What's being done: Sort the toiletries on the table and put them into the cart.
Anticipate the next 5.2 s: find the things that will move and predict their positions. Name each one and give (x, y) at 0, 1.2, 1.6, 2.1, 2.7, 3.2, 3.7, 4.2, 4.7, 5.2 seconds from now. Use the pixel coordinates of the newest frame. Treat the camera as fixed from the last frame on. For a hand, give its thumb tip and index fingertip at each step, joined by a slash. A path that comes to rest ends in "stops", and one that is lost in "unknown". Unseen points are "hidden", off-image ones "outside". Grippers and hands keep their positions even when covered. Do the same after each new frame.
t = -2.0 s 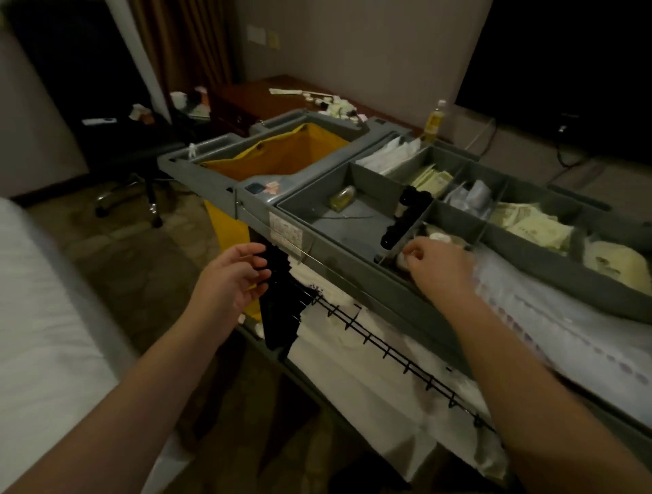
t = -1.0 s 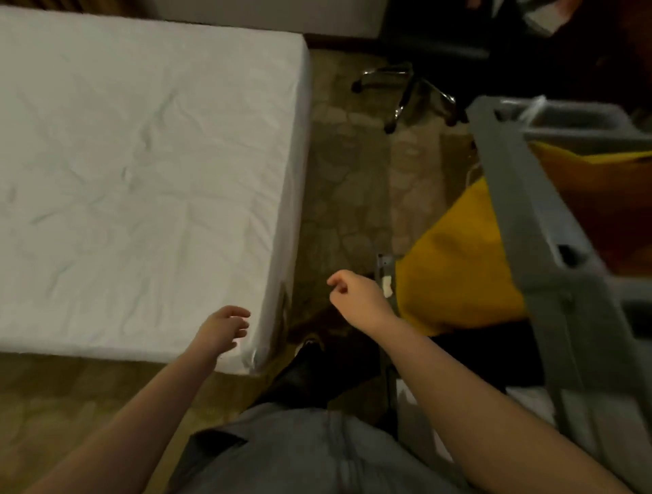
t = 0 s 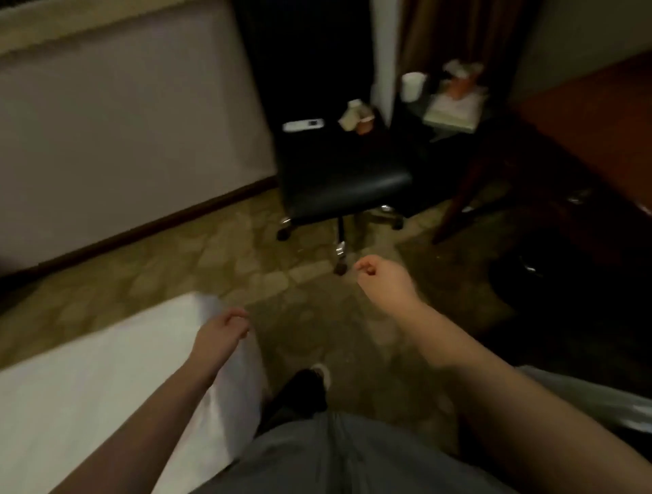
left hand: (243, 323)/(253, 317) outside outside outside outside outside outside outside outside outside
right hand: (359, 273)/(352, 267) outside outside outside outside outside outside outside outside outside

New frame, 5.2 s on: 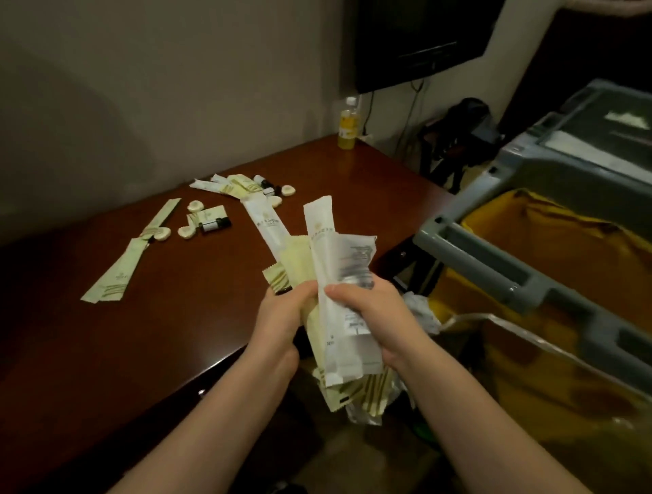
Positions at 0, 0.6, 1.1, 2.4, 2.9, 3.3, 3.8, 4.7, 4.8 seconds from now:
clear plastic razor packet: (351, 304) outside outside (619, 136) stops
long white packet: (327, 285) outside outside outside outside outside outside (592, 160) (597, 159)
long white packet: (279, 244) outside outside outside outside outside outside outside outside
bunch of long yellow packets: (309, 311) outside outside outside outside outside outside outside outside
wide yellow striped sachet: (369, 387) outside outside outside outside outside outside outside outside
left hand: (326, 283)/(317, 268) outside outside outside outside outside outside outside outside
right hand: (322, 293)/(324, 276) outside outside (634, 116)/(624, 103) outside outside outside (594, 174)/(572, 169) (597, 171)/(576, 168)

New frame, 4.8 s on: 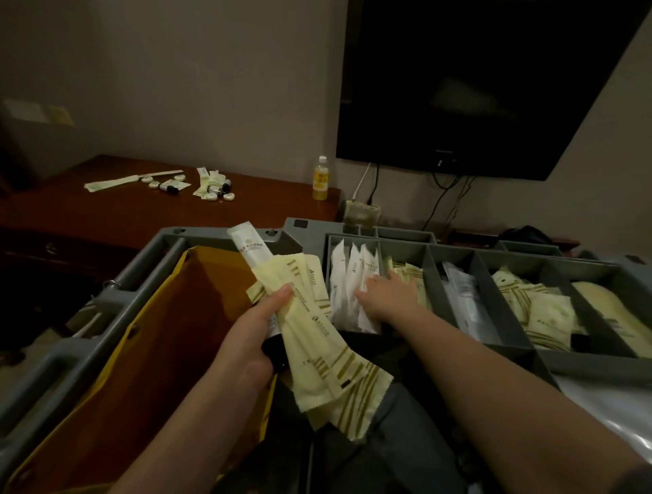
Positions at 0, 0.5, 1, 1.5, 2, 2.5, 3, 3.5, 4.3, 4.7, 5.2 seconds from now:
long white packet: (261, 267) (320, 264) (321, 256) (307, 261) (303, 279) (290, 279) (313, 279) (331, 283) (508, 310) (517, 330) (529, 323)
long white packet: hidden hidden hidden (354, 339) (363, 375) (354, 373) (353, 402) (371, 400) (607, 489) (623, 476) (626, 493)
bunch of long yellow packets: (304, 332) (362, 332) (365, 326) (398, 300) (422, 279) (408, 298) stops
long yellow packet: hidden hidden hidden (342, 344) (336, 359) (324, 353) (330, 371) (349, 376) (566, 442) (577, 430) (578, 431)
wide yellow striped sachet: (354, 395) (402, 425) (394, 430) (385, 395) (398, 417) (398, 417) (393, 416) (457, 346) (616, 338) (616, 338) hidden
small yellow sachet: (312, 285) (321, 282) (331, 278) (340, 275) (333, 287) (320, 282) (344, 295) (356, 292) (510, 314) (562, 294) (563, 319)
small dark bottle with white label: (274, 343) (302, 340) (330, 337) (322, 332) (314, 338) (301, 337) (312, 343) (327, 346) (531, 397) (543, 405) (546, 403)
left hand: (298, 287)/(303, 287) (356, 297)/(361, 294) (364, 307)/(364, 292) (348, 298)/(350, 287) (341, 308)/(339, 294) (325, 303)/(323, 289) (340, 321)/(336, 310) (359, 322)/(362, 314) (574, 374)/(560, 356) (577, 372)/(553, 362) (585, 374)/(559, 351)
right hand: (363, 304)/(361, 291) (348, 316)/(363, 298) (345, 326)/(353, 306) (387, 295)/(378, 291) (419, 277)/(423, 269) (409, 279)/(410, 266) (383, 412)/(390, 378) (441, 334)/(447, 315) (550, 342)/(550, 308) (597, 296)/(615, 273) (555, 324)/(532, 333)

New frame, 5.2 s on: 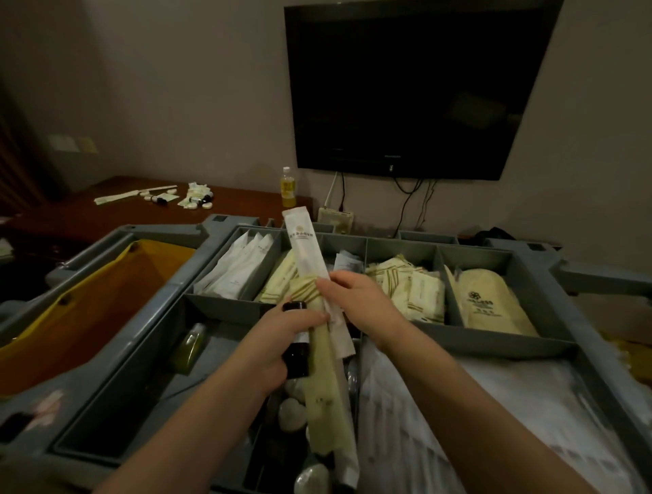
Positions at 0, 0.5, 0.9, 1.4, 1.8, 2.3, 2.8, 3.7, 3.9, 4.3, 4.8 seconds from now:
long white packet: (319, 282) (291, 266) (252, 248) (256, 265) (260, 267) (262, 269) (243, 264) (254, 259) stops
long white packet: (344, 418) (280, 406) (197, 339) (193, 324) (186, 325) (190, 324) (194, 321) (243, 258) (238, 267) (237, 269) (234, 246)
long yellow packet: (321, 367) (265, 358) (176, 318) (178, 307) (173, 306) (178, 307) (181, 301) (189, 286) (186, 286) (181, 283) (181, 283)
small dark bottle with white label: (296, 341) (236, 333) (136, 305) (142, 292) (139, 290) (144, 290) (143, 288) (158, 290) (153, 290) stops
left hand: (330, 317)/(331, 303) (273, 311)/(277, 305) (166, 279)/(177, 278) (170, 271)/(179, 271) (169, 270)/(177, 269) (169, 270)/(183, 270) (163, 266)/(174, 262) (175, 266)/(180, 264) (171, 267)/(174, 264) (168, 265)/(167, 261) (168, 265)/(168, 261)
right hand: (316, 277)/(309, 288) (288, 242)/(283, 257) (254, 237)/(252, 237) (249, 270)/(251, 253) (242, 263)/(259, 245) (254, 268)/(258, 258) (226, 255)/(230, 253) (239, 241)/(237, 233) (234, 244)/(232, 241) (222, 251)/(240, 240) (234, 241)/(238, 226)

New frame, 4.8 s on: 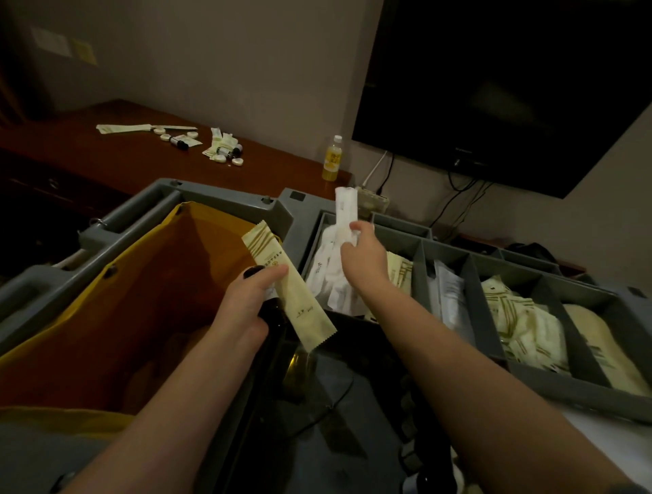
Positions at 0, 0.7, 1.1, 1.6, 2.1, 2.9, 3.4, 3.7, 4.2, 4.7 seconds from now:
long white packet: (345, 247) (329, 261) (332, 261) (336, 262) (336, 262) (336, 262) (336, 262) (336, 262) (336, 262) hidden
long yellow packet: (289, 286) (297, 289) (361, 281) (387, 282) (387, 282) (387, 282) (387, 282) (387, 282) (387, 282) hidden
small dark bottle with white label: (266, 294) (269, 297) (302, 300) (347, 306) (401, 301) (396, 366) (402, 367) (416, 369) (416, 369) hidden
left hand: (289, 267)/(281, 259) (291, 274)/(287, 264) (328, 272)/(326, 279) (354, 271)/(366, 280) (377, 296)/(385, 288) (331, 326)/(345, 316) (337, 358)/(350, 351) (354, 467)/(377, 468) outside outside
right hand: (353, 243)/(352, 223) (328, 254)/(333, 233) (373, 256)/(365, 238) (376, 267)/(368, 268) (401, 301)/(412, 287) (388, 367)/(410, 339) (403, 364)/(419, 347) (437, 452)/(433, 449) outside outside

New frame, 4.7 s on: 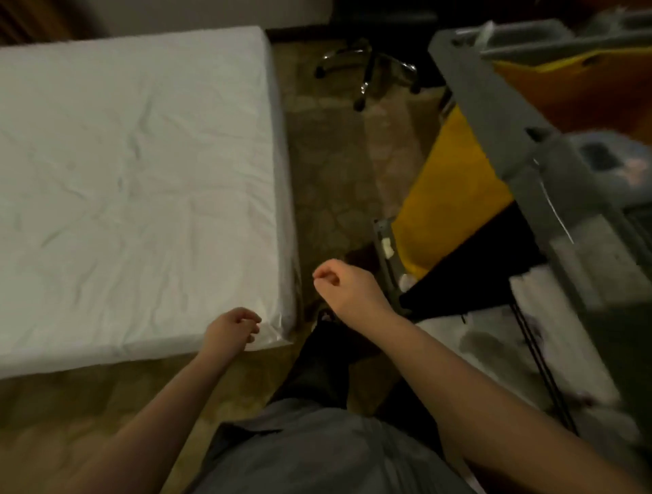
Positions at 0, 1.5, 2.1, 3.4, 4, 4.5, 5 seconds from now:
left hand: (248, 320)/(262, 322) outside outside outside outside outside outside
right hand: (317, 276)/(313, 275) (459, 27)/(454, 35) outside outside outside outside outside

